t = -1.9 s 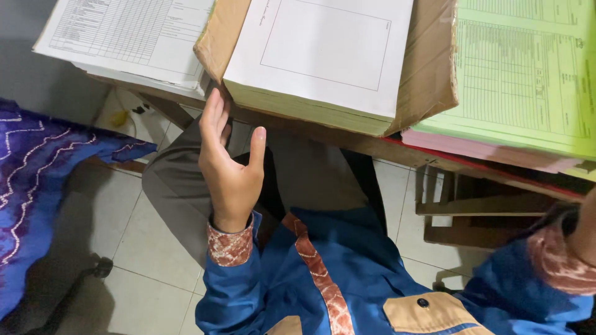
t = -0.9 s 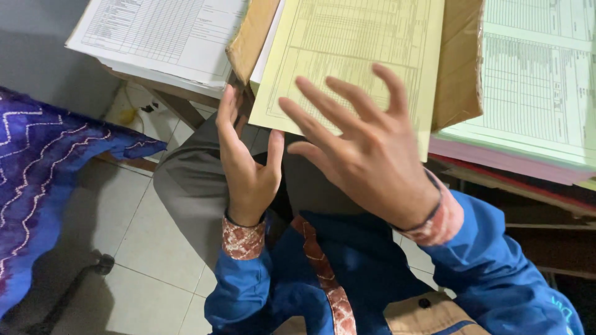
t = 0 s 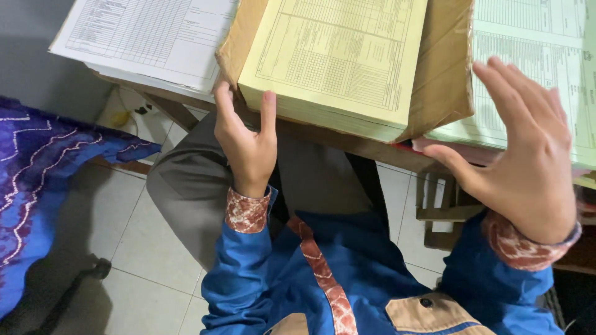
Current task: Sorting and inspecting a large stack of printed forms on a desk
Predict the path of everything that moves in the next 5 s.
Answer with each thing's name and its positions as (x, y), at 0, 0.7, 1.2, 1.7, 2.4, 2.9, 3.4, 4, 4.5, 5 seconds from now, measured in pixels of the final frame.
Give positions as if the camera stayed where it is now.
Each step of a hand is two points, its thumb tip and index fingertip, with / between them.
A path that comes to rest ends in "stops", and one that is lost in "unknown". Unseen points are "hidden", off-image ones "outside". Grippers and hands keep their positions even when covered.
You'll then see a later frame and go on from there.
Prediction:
light green printed form: (535, 51) (538, 67) (456, 31) (333, 50) (335, 44) (335, 44) (335, 44) (335, 44) (335, 44) hidden
white form with checklist table: (144, 35) (144, 35) (144, 35) (144, 35) (144, 35) (144, 35) (160, 48) (208, 53) (301, 46) (337, 46)
left hand: (267, 91)/(237, 81) (264, 95)/(234, 73) (254, 94)/(231, 66) (247, 98)/(236, 68) (262, 83)/(234, 60) (259, 98)/(230, 71) (180, 94)/(183, 66) (234, 101)/(225, 96) (369, 125)/(371, 123) (384, 129)/(381, 130)
right hand: (426, 150)/(474, 69) (572, 86)/(572, 85) (382, 55)/(371, 55) (272, 130)/(259, 94) (378, 119)/(457, 28) (379, 120)/(459, 27) unknown

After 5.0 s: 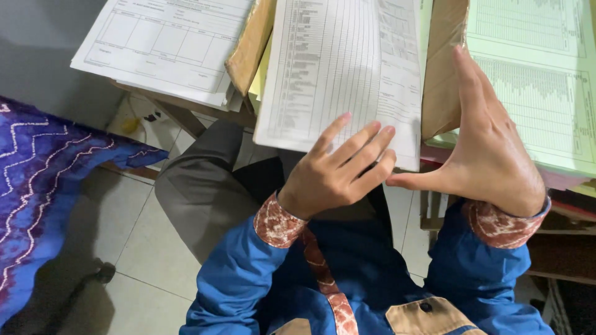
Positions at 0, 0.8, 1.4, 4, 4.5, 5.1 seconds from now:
white form with checklist table: (343, 70) (345, 43) (345, 43) (345, 43) (345, 43) hidden
yellow form with small tables: hidden hidden hidden (565, 8) (395, 34) (342, 54)
left hand: (390, 153)/(387, 154) (282, 119)/(235, 94) (272, 103)/(242, 81) (302, 138)/(288, 111) (286, 137)/(256, 109) (283, 134)/(249, 106)
right hand: (392, 182)/(459, 49) (386, 136)/(458, 48) (388, 136)/(456, 48) (516, 56)/(504, 30) (316, 93)/(308, 89) (352, 157)/(367, 60)

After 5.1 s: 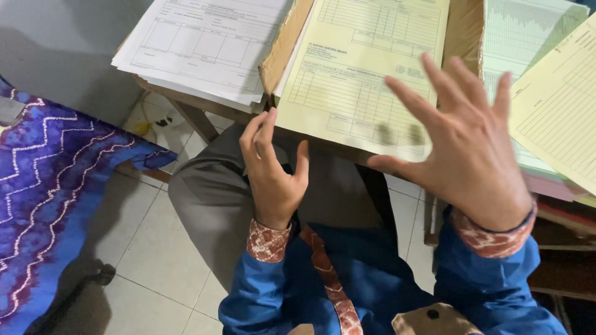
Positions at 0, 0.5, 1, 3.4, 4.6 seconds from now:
light green printed form: (512, 37) (512, 37) (512, 37) (512, 37) (527, 63)
left hand: (301, 139)/(272, 111) (291, 118)/(261, 95) (287, 99)/(272, 80) (282, 106)/(265, 87) (285, 107)/(266, 86)
right hand: (367, 164)/(387, 73) (389, 154)/(422, 77) (398, 132)/(464, 53) (527, 175)/(531, 149) (481, 74)/(485, 79)

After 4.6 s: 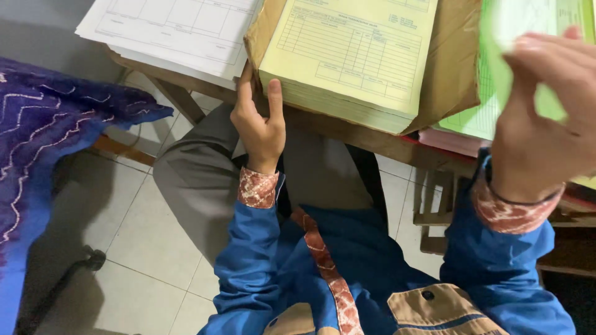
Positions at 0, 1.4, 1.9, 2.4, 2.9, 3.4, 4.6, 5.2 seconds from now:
light green printed form: (531, 28) (350, 44) (350, 44) (350, 44) (350, 44) hidden hidden hidden
white form with wide boxes: (168, 28) (168, 28) (168, 28) (173, 40) (127, 32) (341, 59) stops
left hand: (273, 83)/(252, 60) (268, 76)/(257, 65) (249, 90)/(242, 74) (165, 64)/(178, 57) (158, 39)/(154, 25) (362, 120)/(366, 114) (277, 94)/(249, 69) (266, 93)/(245, 66)
right hand: (482, 42)/(487, 47) (386, 109)/(444, 31) (386, 107)/(439, 35) (405, 92)/(445, 38) (415, 95)/(451, 39) (427, 117)/(457, 37) (382, 128)/(446, 50) unknown

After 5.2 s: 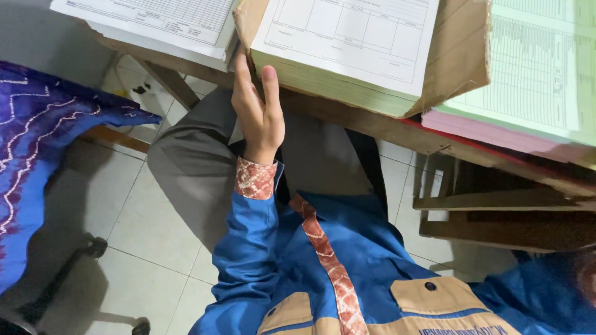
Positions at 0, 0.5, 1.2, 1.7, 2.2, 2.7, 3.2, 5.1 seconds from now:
yellow form with ruled lines: hidden hidden (462, 11) (359, 37) (334, 38) stops
light green printed form: (535, 61) (535, 61) (535, 61) (535, 61) (535, 61) (535, 61) (535, 61) (573, 51)
left hand: (266, 72)/(245, 44) (268, 70)/(241, 42) (274, 72)/(246, 42) (254, 84)/(259, 45) (264, 85)/(252, 38) (271, 62)/(249, 39) (270, 70)/(243, 45) (267, 95)/(233, 64)

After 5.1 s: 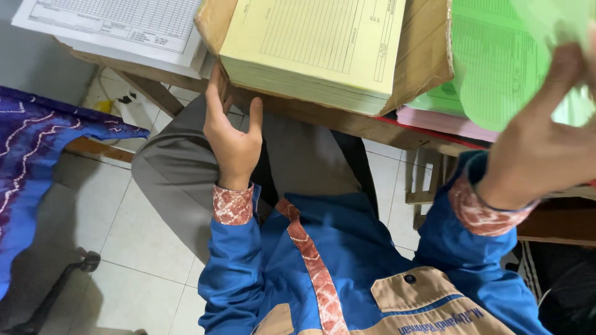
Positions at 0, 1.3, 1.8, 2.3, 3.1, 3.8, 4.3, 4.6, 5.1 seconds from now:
light green printed form: (549, 37) outside outside outside outside outside outside hidden hidden
white form with fine grid: (116, 23) (116, 23) (116, 23) (116, 23) outside outside (327, 21) (344, 22) (350, 26)
left hand: (256, 96)/(219, 67) (253, 75)/(220, 44) (249, 74)/(226, 53) (233, 79)/(226, 61) (167, 35)/(162, 10) outside (393, 108)/(395, 101) (385, 102)/(394, 93) (287, 90)/(241, 65)
right hand: (561, 47)/(580, 28) (372, 108)/(424, 14) (363, 102)/(437, 11) (375, 102)/(427, 13) (387, 95)/(439, 11) (394, 92)/(449, 6) (386, 109)/(452, 1) (380, 123)/(455, 6) (385, 96)/(456, 10)

